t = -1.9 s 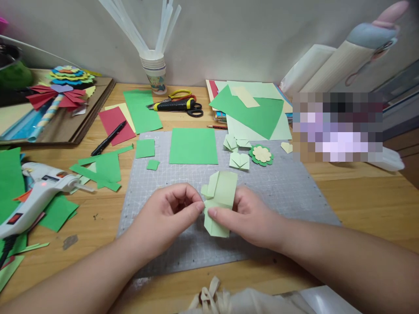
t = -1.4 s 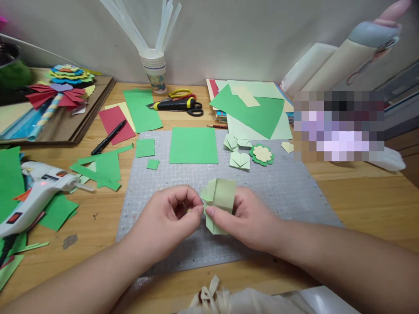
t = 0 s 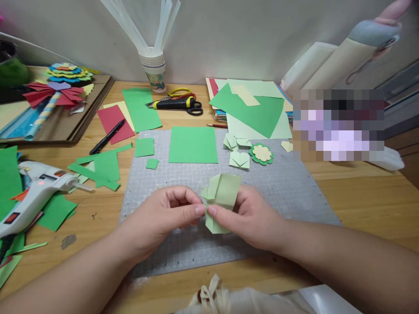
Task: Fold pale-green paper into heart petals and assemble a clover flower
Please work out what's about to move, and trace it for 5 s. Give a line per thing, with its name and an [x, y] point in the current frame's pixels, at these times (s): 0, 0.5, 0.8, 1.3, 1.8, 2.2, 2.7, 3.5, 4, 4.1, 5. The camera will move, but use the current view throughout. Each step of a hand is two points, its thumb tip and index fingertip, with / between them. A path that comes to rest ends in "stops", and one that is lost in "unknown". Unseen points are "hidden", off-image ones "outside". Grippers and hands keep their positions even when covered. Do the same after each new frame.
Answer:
left hand: [207, 206]/[200, 212] [207, 207]/[202, 212] [207, 205]/[203, 213] [206, 202]/[198, 212] [208, 208]/[200, 223] [212, 209]/[205, 212] [206, 200]/[199, 208] [202, 193]/[199, 205] [206, 203]/[202, 205] [207, 204]/[202, 207] [206, 204]/[199, 210]
right hand: [205, 210]/[203, 218] [205, 214]/[203, 218] [202, 217]/[198, 219] [205, 210]/[201, 216] [205, 209]/[210, 211] [205, 206]/[206, 208] [206, 202]/[207, 207] [208, 202]/[208, 205] [209, 206]/[213, 211] [209, 208]/[215, 213] [206, 210]/[212, 214]

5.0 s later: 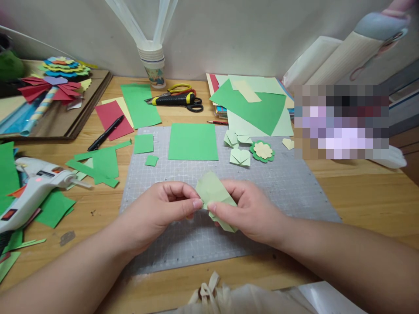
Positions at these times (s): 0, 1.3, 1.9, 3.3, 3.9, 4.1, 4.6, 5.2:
pale-green folded paper heart petal: [215, 199] [220, 216] [216, 214] [217, 213] [216, 215] [216, 214] [214, 225] [225, 225]
left hand: [206, 201]/[199, 207] [203, 206]/[200, 216] [198, 207]/[201, 214] [205, 201]/[201, 207] [205, 201]/[196, 211] [204, 195]/[198, 207] [204, 204]/[193, 222] [202, 201]/[205, 194]
right hand: [206, 208]/[212, 212] [205, 214]/[218, 220] [206, 209]/[219, 221] [205, 208]/[209, 215] [204, 212]/[210, 219] [205, 209]/[206, 217] [206, 219]/[210, 226] [210, 204]/[212, 219]

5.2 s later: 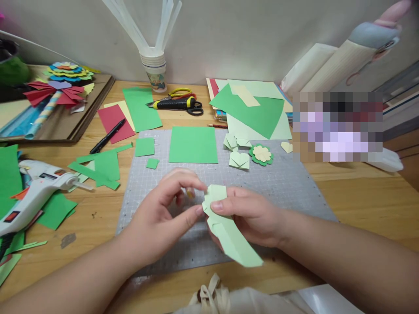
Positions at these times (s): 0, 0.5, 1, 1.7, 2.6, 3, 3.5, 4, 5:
pale-green folded paper heart petal: [225, 227] [205, 207] [203, 209] [203, 206] [203, 200] [203, 202] [207, 202] [207, 200] [208, 206]
left hand: [202, 204]/[205, 196] [195, 203]/[190, 205] [200, 200]/[197, 209] [203, 194]/[196, 203] [198, 192]/[196, 188] [193, 195]/[196, 191] [202, 203]/[211, 200] [198, 203]/[211, 196] [197, 209]/[207, 211]
right hand: [210, 207]/[212, 222] [215, 187]/[212, 187] [207, 202]/[209, 208] [204, 202]/[207, 201] [209, 200]/[212, 203] [211, 200]/[214, 207] [210, 204]/[213, 210] [209, 204]/[213, 210] [207, 209]/[208, 214]

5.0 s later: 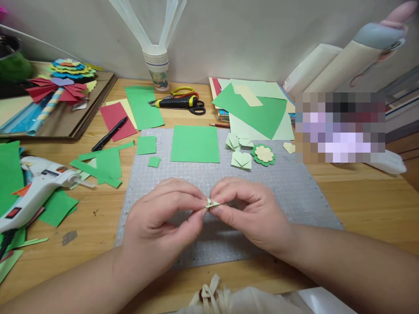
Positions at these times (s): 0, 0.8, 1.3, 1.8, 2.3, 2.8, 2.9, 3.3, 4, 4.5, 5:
pale-green folded paper heart petal: [211, 205] [220, 186] [217, 192] [219, 196] [220, 193] [220, 193] [220, 193] [221, 194] [222, 192] [220, 196] [221, 199]
left hand: [200, 208]/[211, 210] [198, 200]/[206, 198] [209, 200]/[199, 205] [209, 202]/[199, 201] [208, 201]/[205, 208] [208, 200]/[203, 209] [208, 201]/[203, 210] [211, 200]/[202, 205] [212, 203]/[203, 215] [211, 209]/[201, 219] [202, 203]/[200, 229]
right hand: [210, 208]/[212, 214] [213, 192]/[208, 212] [207, 203]/[211, 221] [206, 207]/[211, 221] [209, 202]/[212, 218] [209, 204]/[211, 219] [209, 204]/[211, 219] [208, 202]/[214, 209] [210, 197]/[212, 207] [207, 202]/[213, 209] [207, 207]/[211, 212]

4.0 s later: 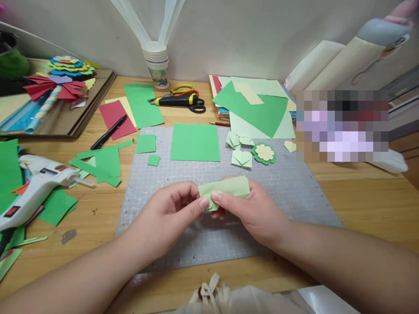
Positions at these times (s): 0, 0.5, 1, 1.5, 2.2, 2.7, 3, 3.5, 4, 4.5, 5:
pale-green folded paper heart petal: [222, 191] [220, 195] [221, 197] [219, 184] [208, 198] [209, 204] [209, 205] [213, 228] [212, 209] [224, 227] [206, 194]
left hand: [212, 201]/[203, 214] [211, 208]/[201, 218] [202, 201]/[200, 227] [198, 199]/[197, 221] [203, 193]/[199, 195] [199, 195]/[199, 203] [194, 205]/[199, 210] [190, 228]/[215, 236] [195, 203]/[205, 209] [212, 219]/[210, 226] [200, 191]/[190, 197]
right hand: [210, 196]/[212, 206] [207, 200]/[213, 208] [207, 206]/[211, 211] [210, 196]/[211, 197] [211, 197]/[218, 200] [210, 201]/[211, 206] [214, 206]/[206, 211] [228, 236]/[214, 228] [216, 210]/[212, 215] [212, 218]/[216, 217] [209, 186]/[211, 200]

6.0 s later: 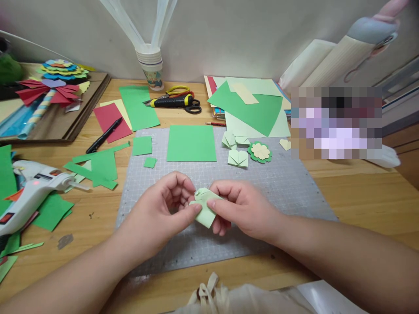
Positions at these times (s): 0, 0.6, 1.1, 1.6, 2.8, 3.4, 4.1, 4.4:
pale-green folded paper heart petal: [206, 207] [196, 197] [194, 194] [195, 197] [192, 194] [195, 200] [200, 204] [201, 203]
left hand: [203, 204]/[194, 196] [202, 202]/[196, 187] [202, 198]/[192, 186] [204, 201]/[197, 184] [197, 189]/[190, 197] [204, 195]/[197, 203] [207, 203]/[202, 208] [203, 198]/[198, 212]
right hand: [203, 203]/[210, 212] [203, 206]/[211, 209] [200, 202]/[206, 208] [200, 197]/[210, 208] [199, 202]/[210, 210] [204, 195]/[210, 207] [204, 197]/[217, 210] [206, 195]/[218, 207]

